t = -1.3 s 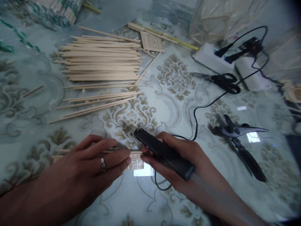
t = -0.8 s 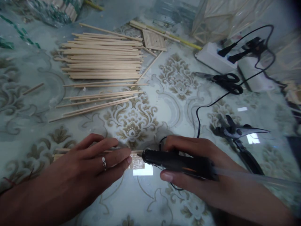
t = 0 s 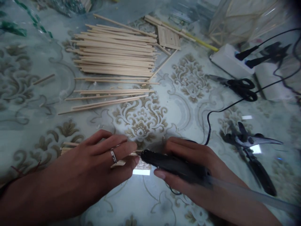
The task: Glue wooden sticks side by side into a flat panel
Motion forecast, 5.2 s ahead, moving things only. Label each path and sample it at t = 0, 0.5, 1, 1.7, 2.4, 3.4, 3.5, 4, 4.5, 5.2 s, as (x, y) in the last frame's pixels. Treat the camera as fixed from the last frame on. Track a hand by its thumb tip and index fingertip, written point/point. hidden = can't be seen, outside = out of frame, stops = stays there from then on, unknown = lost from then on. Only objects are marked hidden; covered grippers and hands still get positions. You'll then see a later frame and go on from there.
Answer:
black hot glue gun: (176, 166) (178, 168) (180, 167) (181, 167) (183, 166) (192, 163) (193, 163) (194, 163) (193, 162) (203, 128)
left hand: (119, 163)/(136, 162) (120, 163)/(137, 164) (123, 164)/(138, 164) (124, 165)/(138, 163) (125, 166)/(139, 165) (120, 162)/(139, 165) (119, 161)/(140, 164) (121, 163)/(139, 165) stops
right hand: (152, 165)/(173, 175) (151, 167)/(173, 175) (153, 167)/(168, 176) (156, 165)/(168, 178) (157, 163)/(167, 177) (167, 164)/(183, 175) (167, 163)/(185, 177) (171, 163)/(187, 177) (172, 163)/(193, 176) (206, 134)/(208, 123)

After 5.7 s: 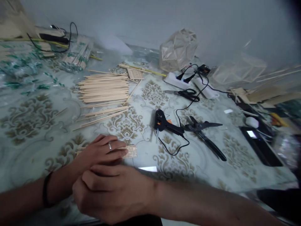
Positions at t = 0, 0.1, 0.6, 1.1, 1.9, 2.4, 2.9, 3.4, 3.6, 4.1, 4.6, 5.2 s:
left hand: (118, 155)/(128, 153) (118, 155)/(127, 154) (120, 156)/(128, 154) (120, 153)/(129, 153) (117, 152)/(130, 152) (117, 153)/(130, 152) (119, 155)/(128, 153) (113, 154)/(125, 156) (112, 154)/(121, 152) (116, 156)/(120, 153) stops
right hand: (87, 200)/(76, 194) (85, 201)/(79, 195) (137, 151)/(134, 144) (138, 147)/(135, 146) (138, 147)/(135, 146) (137, 148)/(135, 149) (136, 150)/(136, 150) (135, 148)/(137, 153) stops

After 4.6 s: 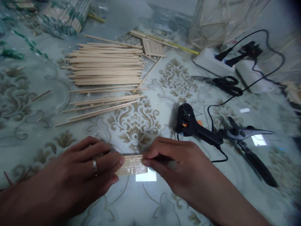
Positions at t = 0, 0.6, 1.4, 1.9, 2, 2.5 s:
left hand: (116, 171)/(120, 173) (114, 170)/(120, 169) (112, 170)/(121, 167) (114, 170)/(121, 171) (113, 169)/(122, 169) (112, 168)/(115, 156)

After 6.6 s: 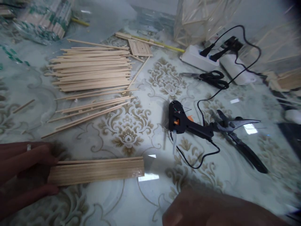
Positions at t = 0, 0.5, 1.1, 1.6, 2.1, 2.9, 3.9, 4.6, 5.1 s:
long flat panel of wooden sticks: hidden hidden (96, 173) (99, 168) stops

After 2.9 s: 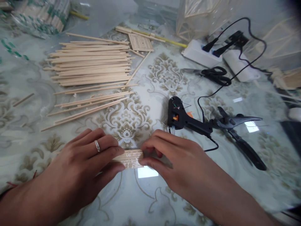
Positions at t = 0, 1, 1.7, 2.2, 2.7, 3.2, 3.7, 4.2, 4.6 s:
left hand: (121, 160)/(125, 156) (124, 168)/(127, 159) (123, 167)/(127, 166) (122, 166)/(125, 168) (122, 167)/(125, 169) (120, 168)/(123, 170) (120, 167)/(125, 172) (121, 169)/(128, 170) (120, 169)/(125, 175)
right hand: (142, 156)/(145, 161) (143, 156)/(145, 161) (143, 156)/(146, 162) (143, 156)/(144, 161) (144, 156)/(143, 161) (141, 156)/(144, 165) (143, 152)/(145, 166) (144, 152)/(151, 169) (147, 151)/(152, 168)

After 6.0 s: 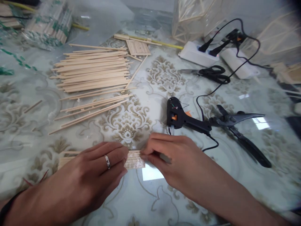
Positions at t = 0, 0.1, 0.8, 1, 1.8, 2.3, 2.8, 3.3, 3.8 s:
left hand: (124, 168)/(127, 174) (124, 168)/(128, 173) (124, 168)/(129, 171) (124, 167)/(129, 172) (121, 167)/(126, 174) (121, 166)/(127, 171) (122, 166)/(131, 166) (122, 165)/(127, 167) (122, 165)/(130, 163)
right hand: (146, 152)/(153, 166) (145, 153)/(151, 165) (144, 152)/(144, 158) (143, 152)/(144, 158) (144, 153)/(146, 160) (144, 152)/(147, 162) stops

